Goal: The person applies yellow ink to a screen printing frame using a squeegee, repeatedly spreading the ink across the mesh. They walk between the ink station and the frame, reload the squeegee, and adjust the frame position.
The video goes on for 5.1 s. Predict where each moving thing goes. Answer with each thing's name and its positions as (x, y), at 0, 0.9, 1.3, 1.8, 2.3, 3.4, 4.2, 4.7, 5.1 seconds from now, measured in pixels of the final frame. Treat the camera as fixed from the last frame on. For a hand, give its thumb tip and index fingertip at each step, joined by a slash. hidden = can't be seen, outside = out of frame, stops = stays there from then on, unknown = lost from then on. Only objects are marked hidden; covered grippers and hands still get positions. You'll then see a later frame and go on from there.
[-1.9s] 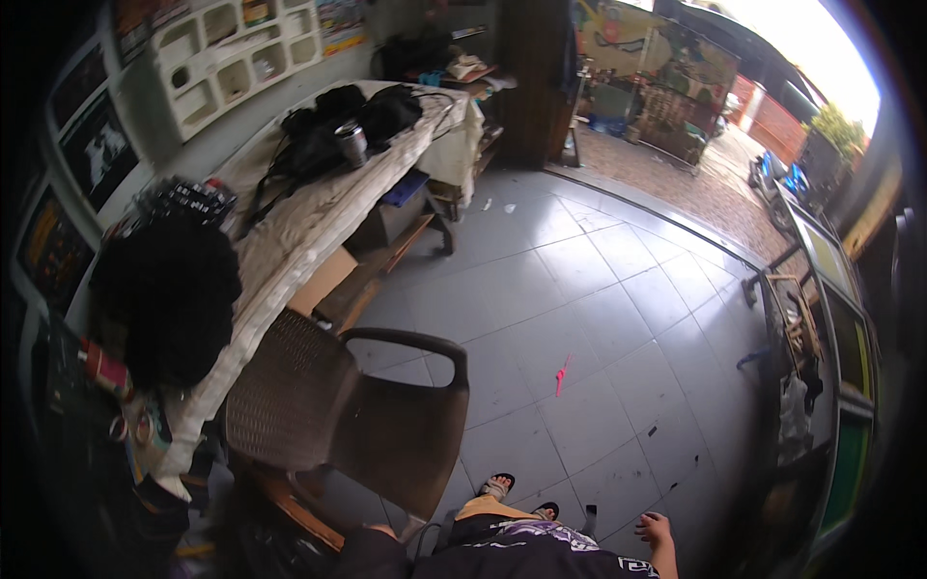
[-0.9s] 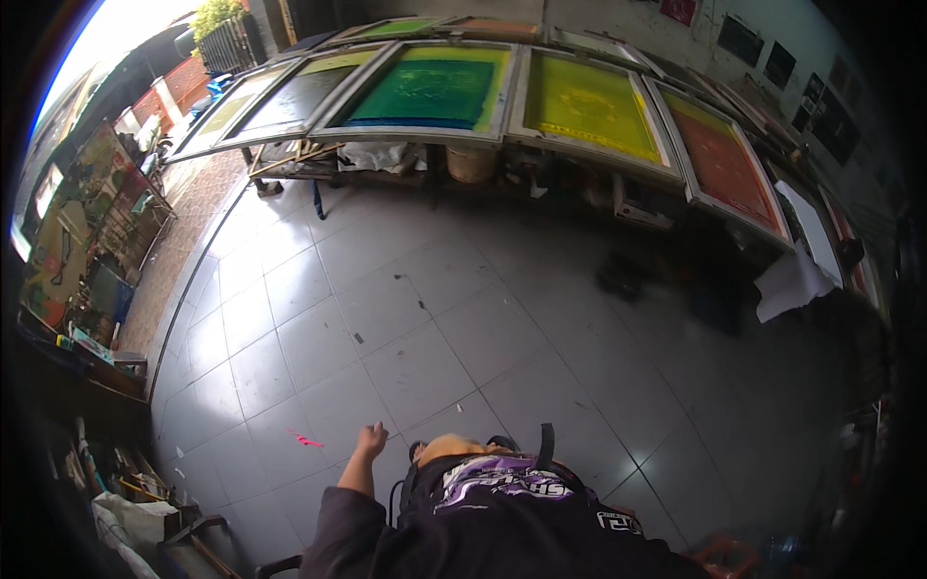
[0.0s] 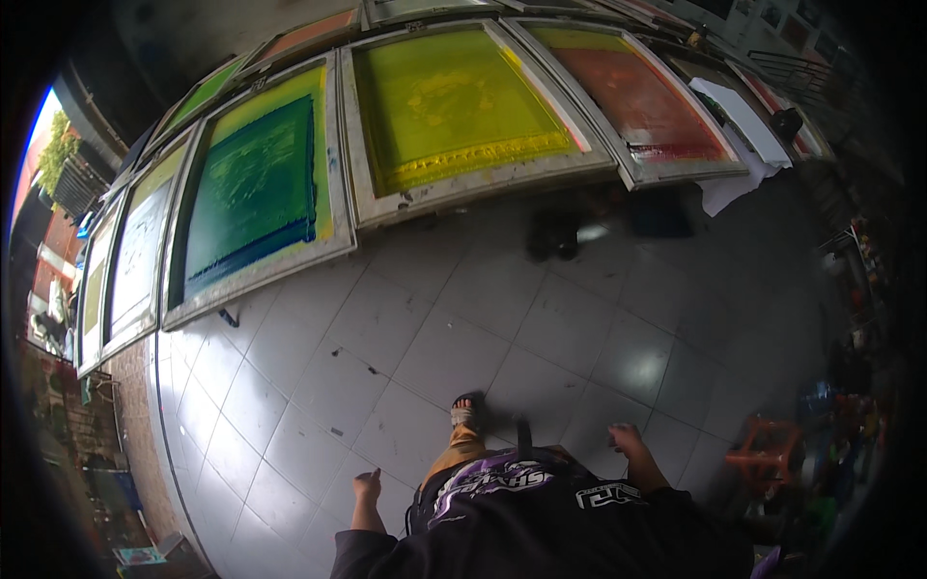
screen printing frame with red ink: (626, 94) (626, 94) (626, 94) (626, 94) (634, 107) (655, 55) (638, 100) (629, 106) (636, 111)
left hand: (375, 470)/(376, 479) (500, 231)/(478, 199) (490, 238)/(473, 205) (481, 239)/(462, 209) (482, 236)/(464, 206) (482, 235)/(465, 206) (484, 244)/(471, 213) (479, 243)/(461, 208) (478, 237)/(461, 200)
right hand: (609, 430)/(608, 433) (665, 382)/(662, 388) (663, 345)/(661, 351) (679, 198)/(669, 204) (667, 186)/(669, 195) (732, 69)/(731, 74) (685, 186)/(684, 189) (675, 190)/(679, 198) (671, 190)/(672, 196)

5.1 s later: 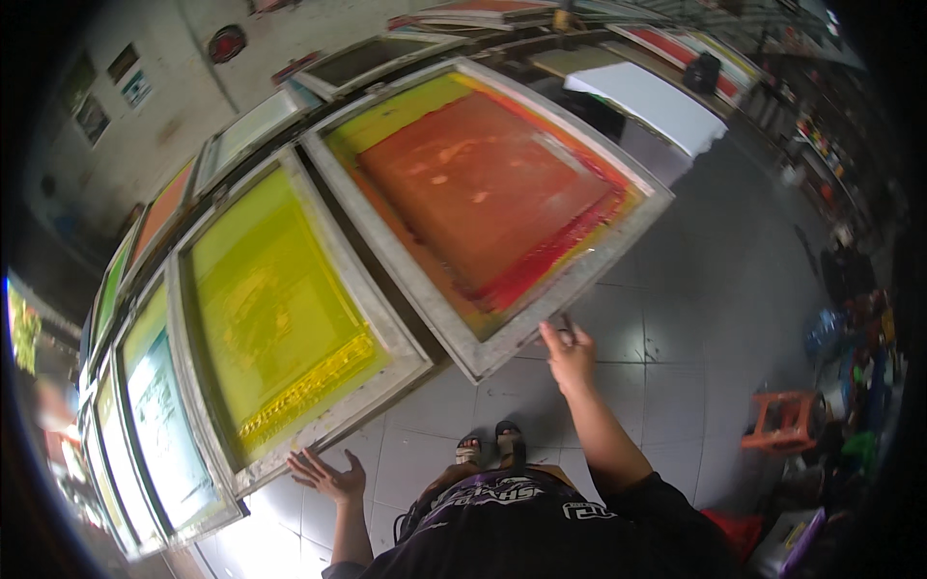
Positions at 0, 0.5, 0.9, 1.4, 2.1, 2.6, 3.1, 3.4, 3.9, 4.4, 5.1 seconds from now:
left hand: (341, 452)/(299, 446) (334, 451)/(294, 443) (384, 558)/(350, 553) outside outside outside outside outside (140, 571)/(144, 562) (148, 545)/(156, 549) (105, 437)/(109, 439)
right hand: (545, 324)/(556, 314) (546, 360)/(543, 357) (533, 413)/(533, 416) (353, 524)/(362, 529) outside outside (225, 577)/(230, 569) (150, 568)/(158, 571) (202, 567)/(213, 572) (150, 520)/(156, 520) (142, 480)/(147, 485)

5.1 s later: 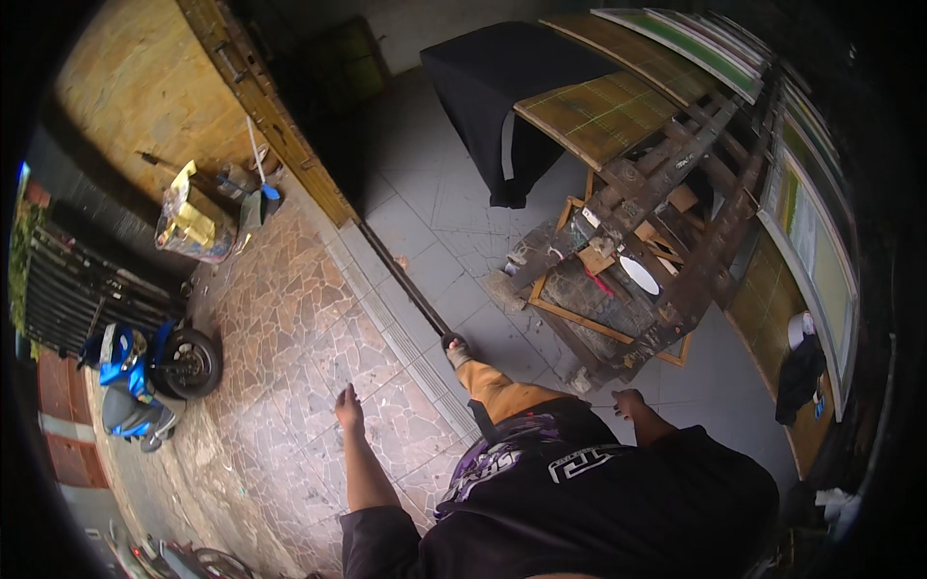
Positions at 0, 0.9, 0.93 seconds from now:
left hand: (347, 384)/(351, 387) (305, 269)/(297, 274) (310, 250)/(302, 253)
right hand: (609, 394)/(613, 401) (471, 138)/(481, 141) (471, 137)/(482, 139)

